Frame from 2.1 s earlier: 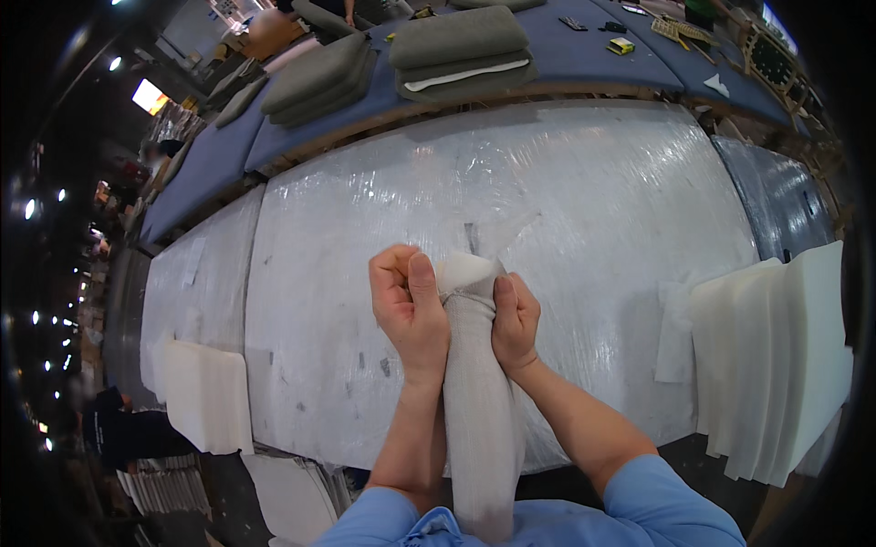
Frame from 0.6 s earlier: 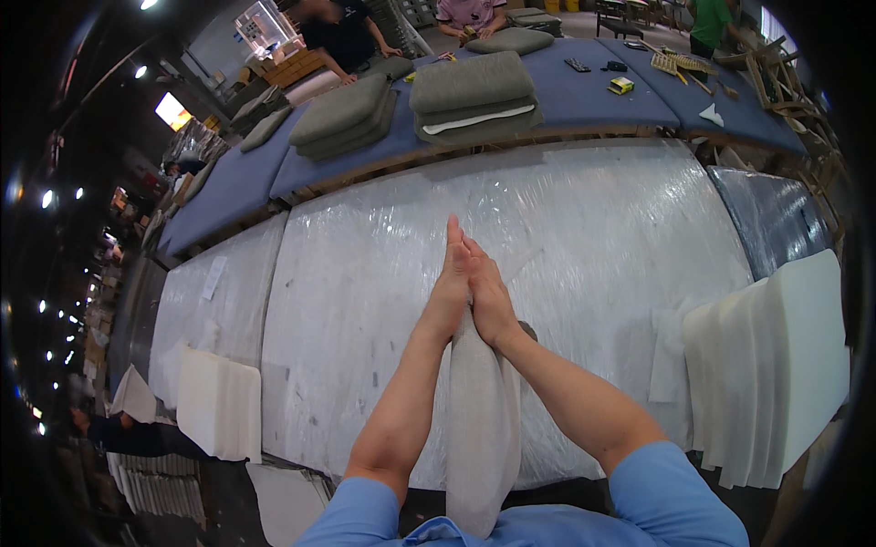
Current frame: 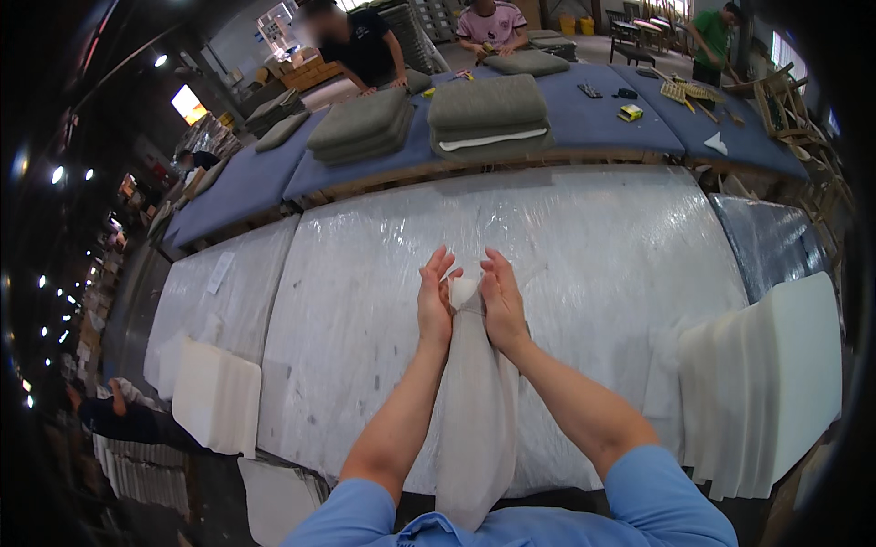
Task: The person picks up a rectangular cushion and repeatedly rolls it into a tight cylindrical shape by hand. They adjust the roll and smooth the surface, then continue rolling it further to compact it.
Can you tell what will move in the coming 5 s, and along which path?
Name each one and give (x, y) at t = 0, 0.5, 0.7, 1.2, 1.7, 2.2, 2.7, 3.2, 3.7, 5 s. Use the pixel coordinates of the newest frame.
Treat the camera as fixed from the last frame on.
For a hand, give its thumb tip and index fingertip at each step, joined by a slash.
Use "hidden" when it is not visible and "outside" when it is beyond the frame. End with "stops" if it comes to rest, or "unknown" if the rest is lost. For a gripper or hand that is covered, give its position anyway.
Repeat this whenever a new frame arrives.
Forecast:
light grey fabric-covered foam cushion: (478, 399) (485, 408) (494, 405) (512, 394) (511, 391) (517, 399) (515, 401) (515, 401) (520, 399) (527, 421)
left hand: (423, 268)/(445, 248) (475, 317)/(490, 287) (493, 311)/(504, 285) (511, 288)/(515, 296) (508, 282)/(521, 279) (508, 308)/(511, 286) (512, 295)/(514, 282) (525, 267)/(535, 282) (511, 298)/(517, 292) (506, 493)/(502, 438)
right hand: (485, 276)/(489, 252) (502, 296)/(503, 295) (506, 274)/(510, 284) (511, 248)/(519, 267) (521, 246)/(528, 267) (532, 251)/(536, 271) (535, 252)/(541, 272) (542, 253)/(544, 270) (574, 275)/(580, 260) (514, 501)/(537, 437)

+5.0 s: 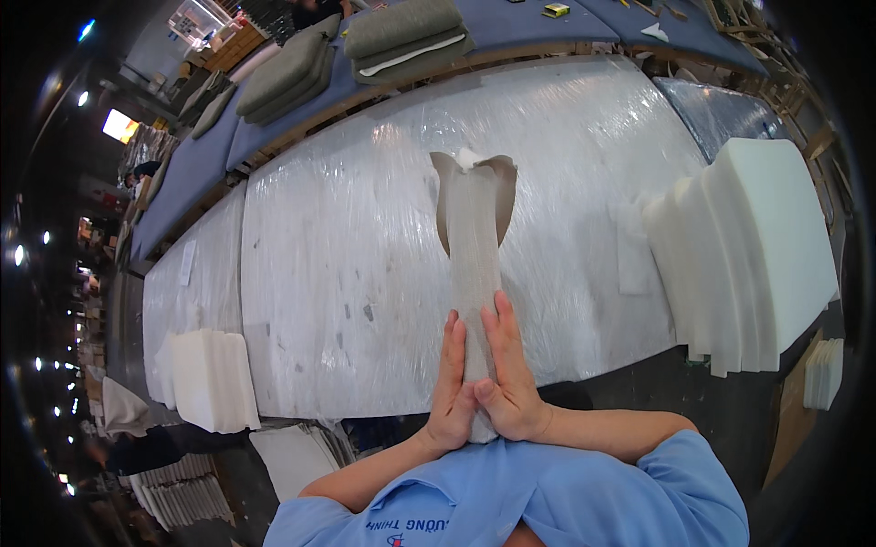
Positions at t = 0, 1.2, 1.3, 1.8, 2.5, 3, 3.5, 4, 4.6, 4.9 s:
light grey fabric-covered foam cushion: (475, 290) (426, 305) (442, 333) (442, 341) (425, 340) (405, 339) (390, 350) (384, 349) (402, 334) (398, 344)
left hand: (473, 377)/(458, 318) (414, 389)/(381, 355) (387, 385)/(360, 351) (306, 281)/(333, 266) (304, 247)/(337, 231) (291, 235)/(299, 227) (340, 284)/(312, 278) (414, 358)/(357, 341) (286, 230)/(294, 224) (305, 243)/(296, 236)
right hand: (480, 383)/(491, 306) (396, 276)/(412, 276) (400, 308)/(414, 291) (467, 376)/(491, 324) (354, 227)/(343, 219) (305, 216)/(305, 218) (346, 287)/(341, 266) (420, 361)/(392, 324) (291, 205)/(287, 225) (309, 234)/(304, 232)

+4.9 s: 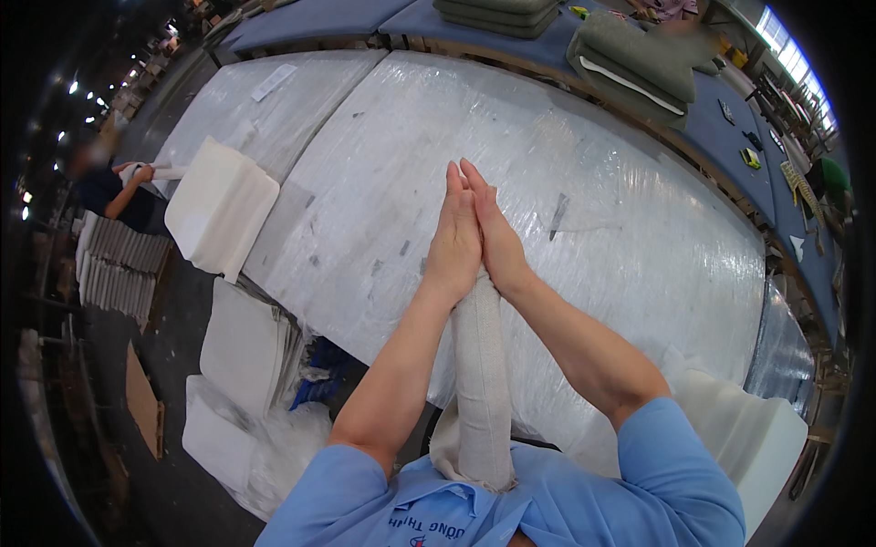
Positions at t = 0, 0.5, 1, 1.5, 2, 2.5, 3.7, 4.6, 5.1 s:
light grey fabric-covered foam cushion: (479, 356) (481, 364) (476, 367) (482, 355) (494, 366) (488, 376) (491, 365) (502, 371) (509, 382)
left hand: (473, 188)/(451, 163) (497, 323)/(458, 269) (484, 410)/(474, 353) (467, 163)/(474, 158) (507, 301)/(480, 247) (501, 422)/(468, 359) (470, 380)/(465, 306) (485, 417)/(467, 364) (548, 330)/(547, 271)
right hand: (486, 184)/(464, 166) (501, 333)/(492, 268) (535, 376)/(503, 331) (480, 138)/(440, 155) (519, 273)/(495, 233) (517, 414)/(510, 343) (502, 470)/(521, 377) (581, 305)/(586, 285) (608, 281)/(618, 282)

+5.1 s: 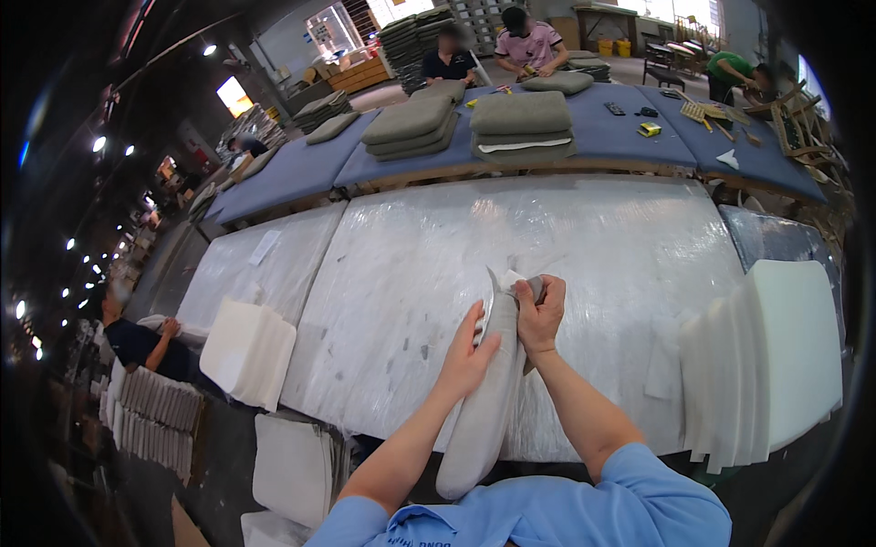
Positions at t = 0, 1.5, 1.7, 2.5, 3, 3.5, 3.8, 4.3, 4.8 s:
light grey fabric-covered foam cushion: (490, 386) (479, 379) (488, 380) (503, 383) (504, 380) (505, 383) (501, 380) (495, 379) (459, 383)
left hand: (496, 335)/(478, 299) (486, 286)/(494, 281) (498, 276)/(502, 279) (510, 275)/(517, 280) (518, 269)/(521, 280) (529, 267)/(531, 281) (516, 272)/(519, 281) (522, 265)/(519, 272) (386, 313)/(404, 313)
right hand: (518, 280)/(532, 279) (505, 287)/(509, 288) (523, 278)/(520, 279) (548, 280)/(542, 284) (547, 254)/(545, 270) (548, 249)/(547, 271) (544, 248)/(540, 269) (521, 241)/(523, 267) (576, 359)/(565, 373)

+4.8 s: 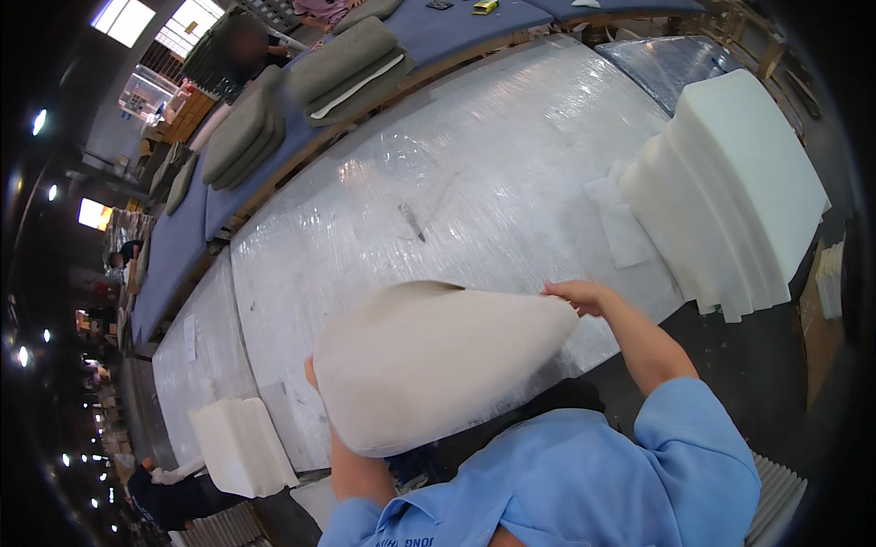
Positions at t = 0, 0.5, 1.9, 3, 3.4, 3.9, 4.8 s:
light grey fabric-covered foam cushion: (435, 364) (462, 375) (416, 384) (437, 380) (439, 378) (422, 388) (444, 335)
left hand: (325, 338)/(343, 326) (416, 409)/(434, 406) (394, 370)/(369, 327) (358, 296)/(364, 278) (370, 281)/(380, 269) (359, 273)/(377, 277) (313, 297)/(330, 296)
right hand: (540, 274)/(536, 291) (506, 236)/(476, 271) (390, 308)/(370, 295) (376, 261)/(371, 249) (389, 279)/(385, 249) (404, 396)/(393, 314) (546, 336)/(514, 304)

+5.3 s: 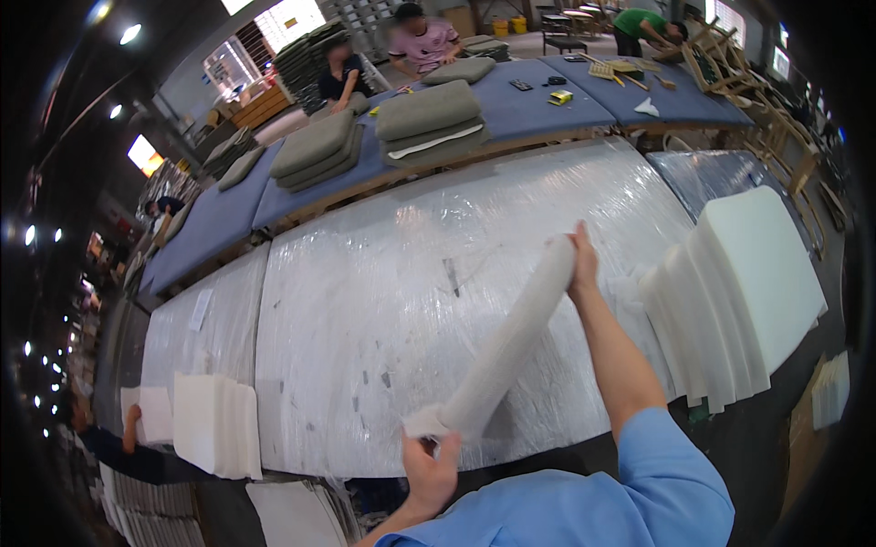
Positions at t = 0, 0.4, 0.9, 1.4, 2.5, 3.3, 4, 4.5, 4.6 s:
light grey fabric-covered foam cushion: (506, 349) (516, 367) (538, 357) (537, 355) (540, 334) (551, 327) (542, 319) (537, 331) (541, 329)
left hand: (447, 435)/(430, 414) (495, 451)/(497, 417) (487, 247)/(497, 242) (478, 229)/(486, 222) (514, 317)/(498, 292) (527, 261)/(505, 250) (551, 357)/(521, 325) (489, 241)/(480, 229) (501, 257)/(488, 243)
right hand: (573, 227)/(549, 245) (486, 232)/(475, 263) (517, 213)/(493, 235) (513, 227)/(501, 223) (559, 265)/(544, 248) (528, 261)/(527, 239) (549, 344)/(549, 293) (526, 240)/(514, 238) (532, 257)/(523, 249)

